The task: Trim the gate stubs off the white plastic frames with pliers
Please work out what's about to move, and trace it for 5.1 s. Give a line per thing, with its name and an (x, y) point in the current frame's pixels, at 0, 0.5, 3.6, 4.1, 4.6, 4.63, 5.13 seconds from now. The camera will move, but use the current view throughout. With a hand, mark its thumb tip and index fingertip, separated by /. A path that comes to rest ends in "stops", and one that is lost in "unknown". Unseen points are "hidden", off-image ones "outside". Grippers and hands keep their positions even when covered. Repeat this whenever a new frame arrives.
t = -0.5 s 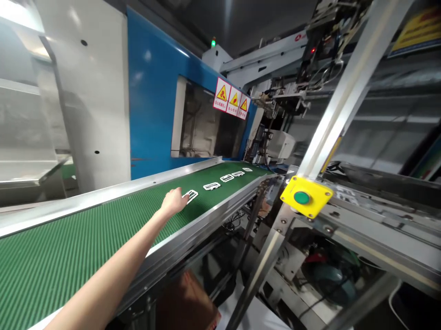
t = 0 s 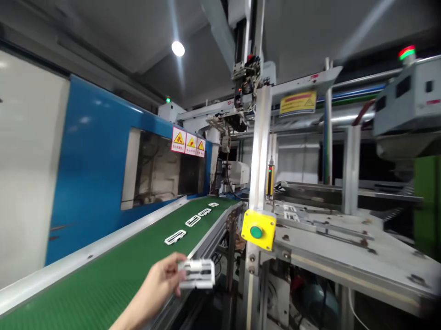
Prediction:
white plastic frame: (196, 274) outside hidden hidden hidden hidden hidden
left hand: (192, 269)/(191, 264) outside unknown

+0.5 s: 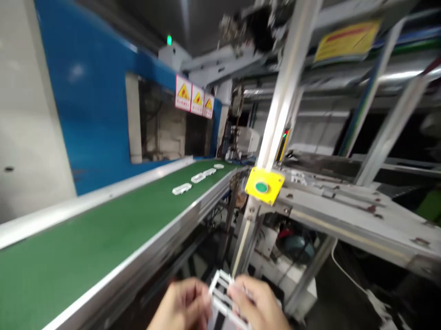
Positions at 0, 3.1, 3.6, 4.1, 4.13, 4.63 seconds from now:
white plastic frame: (226, 301) hidden hidden outside hidden hidden
right hand: (230, 294)/(230, 309) (264, 223)/(260, 204) (238, 240)/(236, 229) outside outside unknown

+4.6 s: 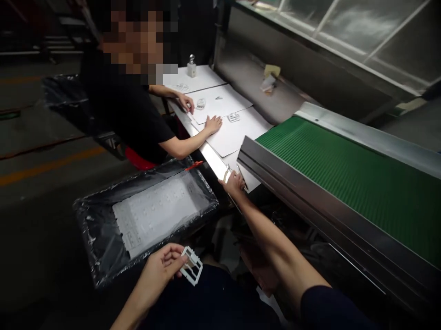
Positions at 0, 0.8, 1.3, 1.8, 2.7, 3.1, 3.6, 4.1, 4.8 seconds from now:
white plastic frame: (191, 266) (205, 276) (219, 280) (220, 277) (219, 283) (219, 285) (221, 287) (223, 280) (225, 270)
cutting pliers with tan handles: (229, 173) (239, 236) (250, 249) (251, 249) (254, 265) (252, 266) (253, 267) (257, 260) (274, 268)
left hand: (191, 253)/(189, 254) (210, 260)/(207, 254) (227, 260)/(223, 255) (224, 255)/(219, 261) (223, 256)/(218, 264) (224, 257)/(221, 265) (227, 260)/(222, 267) (229, 258)/(234, 256) (231, 247)/(244, 258)
right hand: (222, 180)/(234, 172) (249, 242)/(232, 234) (223, 267)/(224, 252) (224, 266)/(223, 252) (253, 279)/(242, 260) (252, 281)/(251, 271) (253, 274)/(255, 270) (257, 269)/(263, 275) (263, 279)/(259, 261)

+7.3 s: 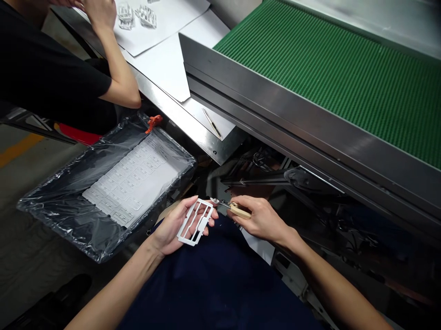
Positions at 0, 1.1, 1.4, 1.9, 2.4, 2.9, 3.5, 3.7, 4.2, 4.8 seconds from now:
white plastic frame: (195, 222) (196, 217) (198, 217) (200, 215) (201, 205) (209, 193) (213, 189) stops
cutting pliers with tan handles: (232, 208) (229, 191) (216, 188) (228, 183) (229, 196) (231, 189) (234, 187) (236, 187) stops
left hand: (198, 198)/(217, 206) (197, 195)/(217, 197) (200, 195)/(215, 195) (201, 193)/(218, 192) (196, 185)/(211, 182) (203, 201)/(202, 215) (204, 196)/(209, 205) (210, 201)/(211, 208) (213, 207)/(215, 203) (215, 208)/(214, 204)
right hand: (234, 213)/(231, 211) (222, 196)/(226, 197) (210, 196)/(211, 191) (216, 189)/(219, 185) (216, 199)/(220, 200) (215, 194)/(219, 192) (218, 191)/(223, 189) (220, 190)/(225, 188) stops

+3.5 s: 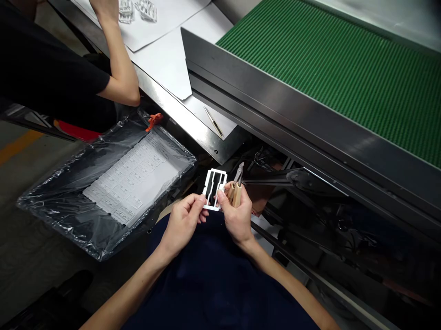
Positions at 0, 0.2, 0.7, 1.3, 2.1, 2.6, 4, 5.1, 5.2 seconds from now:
white plastic frame: (214, 190) (215, 190) (217, 189) (217, 190) (216, 191) (203, 189) (204, 190) (204, 188) (199, 186)
cutting pliers with tan handles: (236, 188) (238, 188) (242, 187) (240, 189) (239, 191) (230, 194) (224, 193) (225, 195) (210, 204)
left hand: (206, 197)/(210, 206) (211, 202)/(212, 209) (215, 209)/(216, 204) (216, 209)/(215, 205) (211, 201)/(212, 208) (205, 189)/(205, 198) (203, 190)/(205, 198) (200, 186)/(199, 177) (200, 182)/(203, 176)
right hand: (220, 192)/(224, 190) (221, 192)/(227, 189) (225, 191)/(229, 190) (224, 192)/(229, 191) (223, 193)/(228, 191) (211, 200)/(219, 196) (208, 207)/(215, 194) (217, 202)/(218, 191) (208, 210)/(206, 198)

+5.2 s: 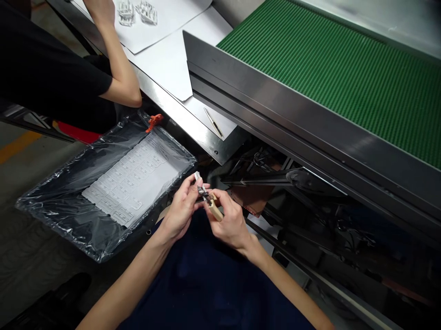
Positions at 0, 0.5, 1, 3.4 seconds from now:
white plastic frame: (200, 186) (199, 193) (196, 191) (160, 47)
cutting pliers with tan handles: (212, 204) (247, 183) (236, 164) hidden
left hand: (201, 181)/(204, 176) (188, 176)/(210, 178) (184, 173)/(204, 174) (126, 184)/(120, 185)
right hand: (209, 209)/(207, 197) (234, 187)/(235, 182) (230, 164)/(232, 163) (219, 131)/(228, 130)

